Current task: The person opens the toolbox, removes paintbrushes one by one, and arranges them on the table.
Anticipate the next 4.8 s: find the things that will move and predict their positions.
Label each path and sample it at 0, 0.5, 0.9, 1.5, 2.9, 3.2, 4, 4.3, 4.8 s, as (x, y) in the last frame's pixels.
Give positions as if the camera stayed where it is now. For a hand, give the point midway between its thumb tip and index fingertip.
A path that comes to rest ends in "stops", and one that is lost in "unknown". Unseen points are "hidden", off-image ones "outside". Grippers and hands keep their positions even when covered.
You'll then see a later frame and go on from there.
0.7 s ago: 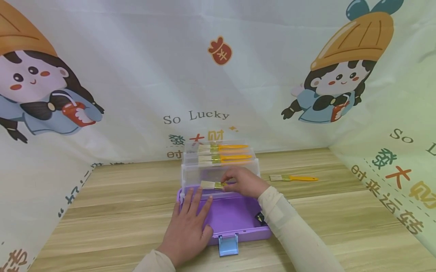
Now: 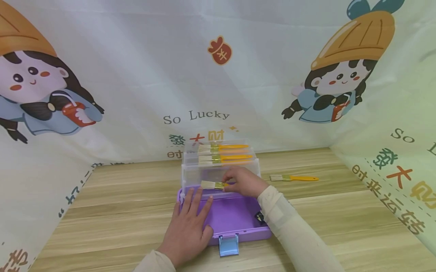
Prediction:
orange-handled paintbrush: (225, 186) (225, 184) (225, 183) (225, 182) (230, 170) (236, 170) (255, 176) (268, 175) (283, 176)
right hand: (217, 184) (217, 183) (217, 181) (217, 180) (222, 168) (228, 169) (245, 173) (256, 173) (271, 174)

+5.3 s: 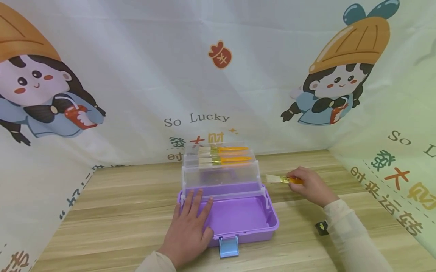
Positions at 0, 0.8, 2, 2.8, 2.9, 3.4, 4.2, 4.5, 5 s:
orange-handled paintbrush: (290, 180) (295, 185) (297, 188) stops
right hand: (278, 178) (282, 183) (282, 185) (282, 183) (281, 180) (268, 164) (245, 154) (239, 153) (229, 154)

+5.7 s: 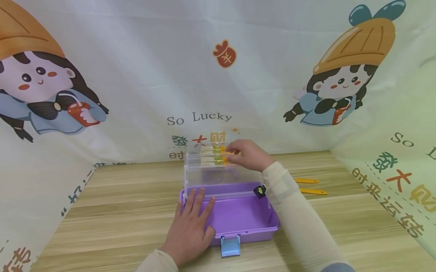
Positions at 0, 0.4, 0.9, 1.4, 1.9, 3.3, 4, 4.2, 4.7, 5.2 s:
right hand: (220, 154) (220, 157) (220, 161) stops

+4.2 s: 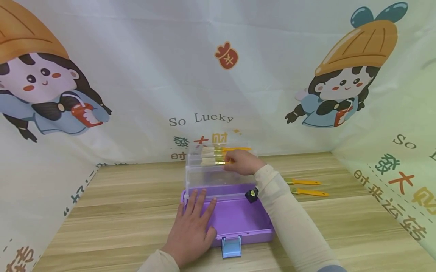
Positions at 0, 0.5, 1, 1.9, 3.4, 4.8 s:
orange-handled paintbrush: (228, 162) (227, 163) (227, 163) (229, 159) (255, 166) (290, 177)
right hand: (219, 165) (221, 164) (221, 165) (222, 161) (245, 167) (278, 177)

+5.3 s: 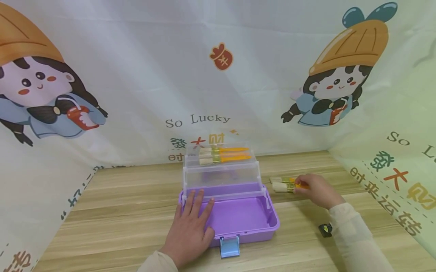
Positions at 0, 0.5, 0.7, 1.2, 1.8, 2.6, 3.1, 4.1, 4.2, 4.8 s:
orange-handled paintbrush: (297, 186) (298, 193) (299, 196) (301, 198) (301, 198) (301, 198) (300, 198) (303, 200) stops
right hand: (283, 185) (284, 191) (285, 194) (286, 196) (287, 197) (286, 196) (286, 196) (273, 180) (270, 180) (239, 160)

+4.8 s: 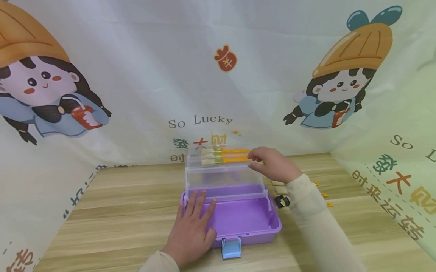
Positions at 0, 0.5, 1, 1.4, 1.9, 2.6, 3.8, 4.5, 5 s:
right hand: (241, 161) (216, 157) (215, 162) stops

